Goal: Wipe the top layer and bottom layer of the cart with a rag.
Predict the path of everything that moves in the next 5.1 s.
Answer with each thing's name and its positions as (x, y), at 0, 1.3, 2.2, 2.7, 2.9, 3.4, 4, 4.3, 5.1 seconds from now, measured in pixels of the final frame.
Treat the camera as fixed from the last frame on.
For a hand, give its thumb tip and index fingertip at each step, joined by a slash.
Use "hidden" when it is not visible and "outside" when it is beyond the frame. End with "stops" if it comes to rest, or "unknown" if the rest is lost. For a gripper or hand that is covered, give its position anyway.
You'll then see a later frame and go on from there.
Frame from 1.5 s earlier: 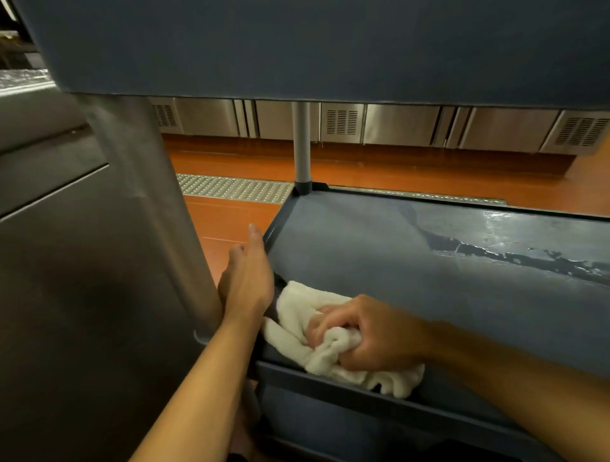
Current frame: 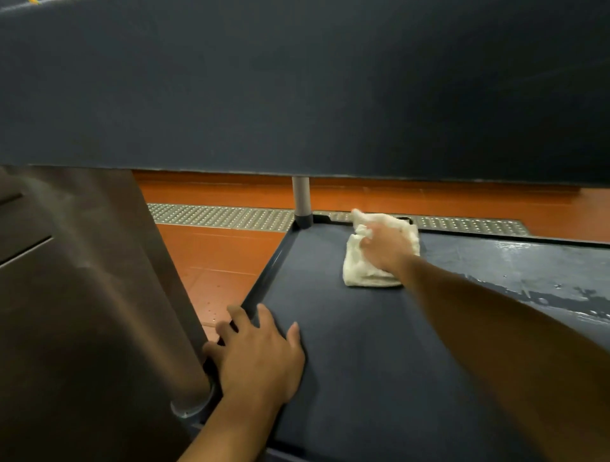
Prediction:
white cleaning rag: (379, 251) (468, 339) outside (435, 292) (405, 266) outside (545, 412) outside (459, 400)
left hand: (292, 319)/(260, 302) (365, 300)/(334, 274) (451, 313)/(416, 282) (461, 286)/(400, 264) (464, 296)/(402, 270) (447, 308)/(397, 278) (440, 304)/(397, 279) (438, 305)/(398, 282) (435, 264)/(411, 279)
right hand: (371, 236)/(365, 243) (437, 332)/(428, 313) outside (418, 318)/(403, 288) (399, 265)/(396, 261) (593, 260)/(602, 267) (509, 412)/(479, 370) outside (434, 430)/(409, 403)

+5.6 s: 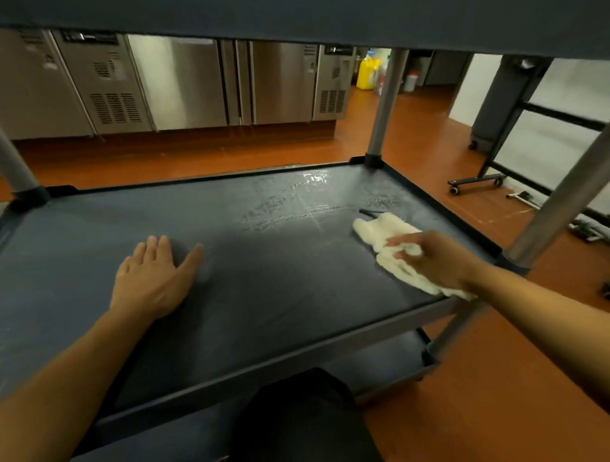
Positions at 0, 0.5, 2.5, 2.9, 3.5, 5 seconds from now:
white cleaning rag: (405, 252) (413, 245) (251, 236) (358, 187) (162, 263) (275, 260)
left hand: (199, 249)/(162, 238) (335, 253)/(299, 221) unknown
right hand: (398, 254)/(384, 250) (404, 244)/(394, 240) (247, 251)/(230, 246) (340, 178)/(340, 171) (152, 286)/(134, 280) (267, 254)/(259, 254)

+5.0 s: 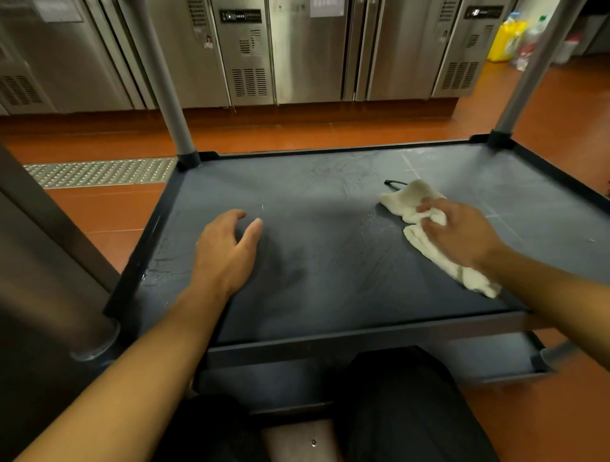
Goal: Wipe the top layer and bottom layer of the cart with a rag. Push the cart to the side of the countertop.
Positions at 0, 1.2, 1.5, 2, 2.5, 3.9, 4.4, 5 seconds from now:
white cleaning rag: (431, 231) (316, 343) outside hidden hidden outside stops
left hand: (258, 220)/(246, 213) (280, 208)/(301, 238) unknown
right hand: (422, 225)/(411, 224) (352, 281)/(331, 291) (436, 190)/(372, 336) unknown

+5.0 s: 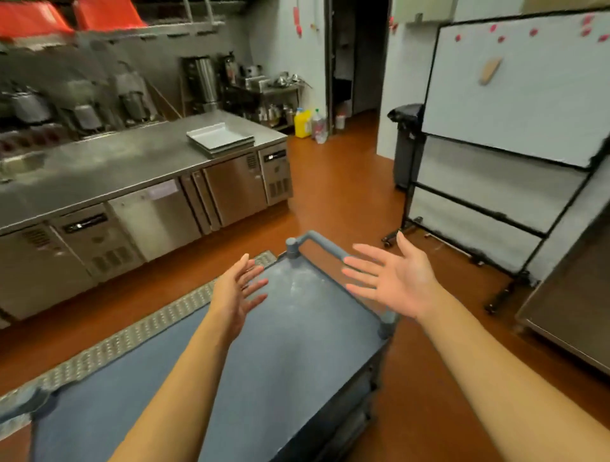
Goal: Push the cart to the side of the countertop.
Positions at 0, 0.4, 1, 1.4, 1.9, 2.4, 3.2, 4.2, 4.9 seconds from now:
blue-gray utility cart: (257, 367) (257, 367) (257, 367) (257, 367) (257, 367) (257, 367) (286, 264) (295, 250) (274, 212)
left hand: (250, 255)/(259, 261) (385, 214)/(386, 221) (422, 177)/(419, 184) (407, 148)/(406, 155) (329, 151)/(326, 158) (327, 254)/(325, 272) (337, 266)/(353, 275) (329, 249)/(346, 260) (307, 207)/(317, 220)
right hand: (399, 232)/(360, 250) (562, 217)/(509, 230) (555, 161)/(516, 179) (497, 133)/(471, 148) (383, 125)/(372, 141) (319, 227)/(304, 233) (332, 241)/(324, 235) (321, 234)/(317, 234) (304, 201)/(302, 201)

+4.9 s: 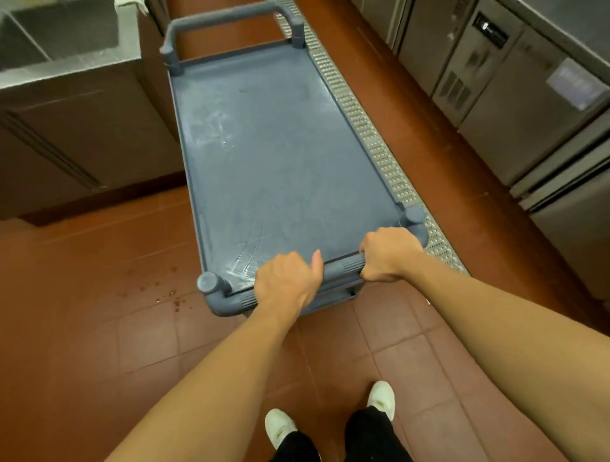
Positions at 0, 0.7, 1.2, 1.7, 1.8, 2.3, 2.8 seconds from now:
blue-gray utility cart: (281, 167) (494, 125) (574, 87) outside outside outside outside
left hand: (318, 251)/(296, 274) (496, 214)/(463, 234) (602, 174)/(566, 193) outside outside outside outside
right hand: (372, 267)/(376, 265) (551, 244)/(555, 242) outside outside outside outside outside

